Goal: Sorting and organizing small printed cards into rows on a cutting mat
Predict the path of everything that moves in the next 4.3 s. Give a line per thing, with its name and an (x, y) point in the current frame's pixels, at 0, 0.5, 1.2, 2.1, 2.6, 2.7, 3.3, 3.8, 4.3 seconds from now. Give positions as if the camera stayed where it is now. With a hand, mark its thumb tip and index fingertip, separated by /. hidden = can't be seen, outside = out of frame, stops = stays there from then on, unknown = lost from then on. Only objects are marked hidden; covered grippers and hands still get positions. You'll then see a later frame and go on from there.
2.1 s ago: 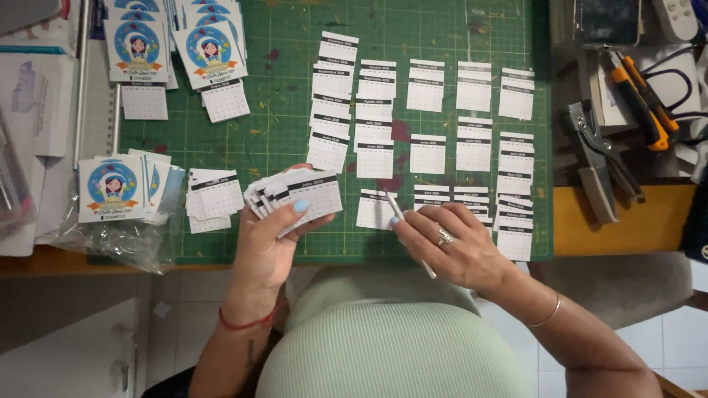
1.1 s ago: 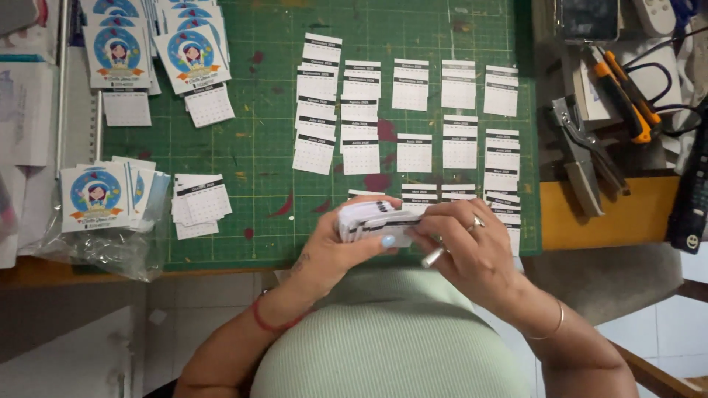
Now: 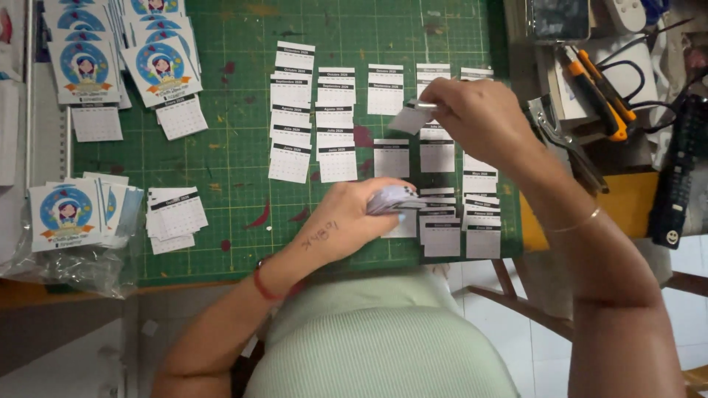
stack of small calendar cards: (394, 200) (397, 194) (385, 183) (405, 215) (419, 223) (421, 225) (430, 227) (387, 224) (340, 219)
slim silver craft knife: (426, 106) (404, 115) (465, 111) (499, 237) (581, 253) (583, 256) (587, 261) (508, 266) (423, 249)
small white calendar card: (410, 118) (394, 129) (389, 134) stops
small white calendar card: hidden hidden hidden (446, 223) (509, 237) (512, 240) (520, 236) (449, 249) (377, 243)
left hand: (395, 220)/(410, 190) (398, 211)/(412, 183) (396, 205)/(410, 172) (430, 235)/(428, 199) (432, 237)/(436, 213) (435, 240)/(443, 217) (449, 246)/(446, 215) (404, 241)/(405, 200) (362, 243)/(358, 197)
right hand: (441, 112)/(430, 102) (417, 116)/(403, 110) (448, 99)/(441, 96) (471, 212)/(462, 209) (535, 223)/(526, 220) (541, 227)/(532, 224) (539, 226)/(536, 217) (476, 236)/(460, 229) (404, 230)/(392, 226)

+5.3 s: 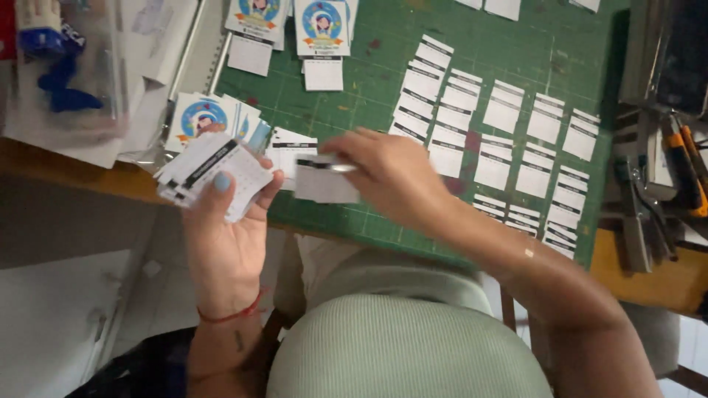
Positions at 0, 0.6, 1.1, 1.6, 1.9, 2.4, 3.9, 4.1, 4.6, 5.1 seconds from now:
stack of small calendar cards: (212, 177) (236, 168) (334, 172) (386, 142) (412, 110) (417, 98) (419, 97) (417, 97) (416, 89) (414, 84)
slim silver craft knife: (343, 168) (308, 142) (393, 174) (542, 67) (510, 6) (471, 1) (503, 20) (501, 19) (500, 23) (497, 28)
small white calendar card: (325, 179) (296, 163) (293, 159) (293, 159) hidden hidden hidden hidden hidden hidden
small white calendar card: hidden hidden (360, 170) (502, 78) (477, 36) (447, 33) (450, 46) stops
left hand: (226, 178)/(211, 129) (253, 177)/(247, 133) (357, 189)/(349, 145) (397, 162)/(418, 133) (394, 115)/(407, 118) (394, 106)/(396, 108) (398, 106)/(401, 108) (399, 110)/(401, 108) (396, 105)/(396, 103) (392, 102)/(394, 100)
right hand: (342, 163)/(322, 148) (313, 145)/(294, 119) (372, 170)/(385, 162) (527, 73)/(519, 60) (501, 22)/(488, 17) (470, 20)/(458, 17) (474, 7)/(467, 28) (474, 7)/(465, 25) (472, 7)/(462, 28) (466, 11)/(472, 38)

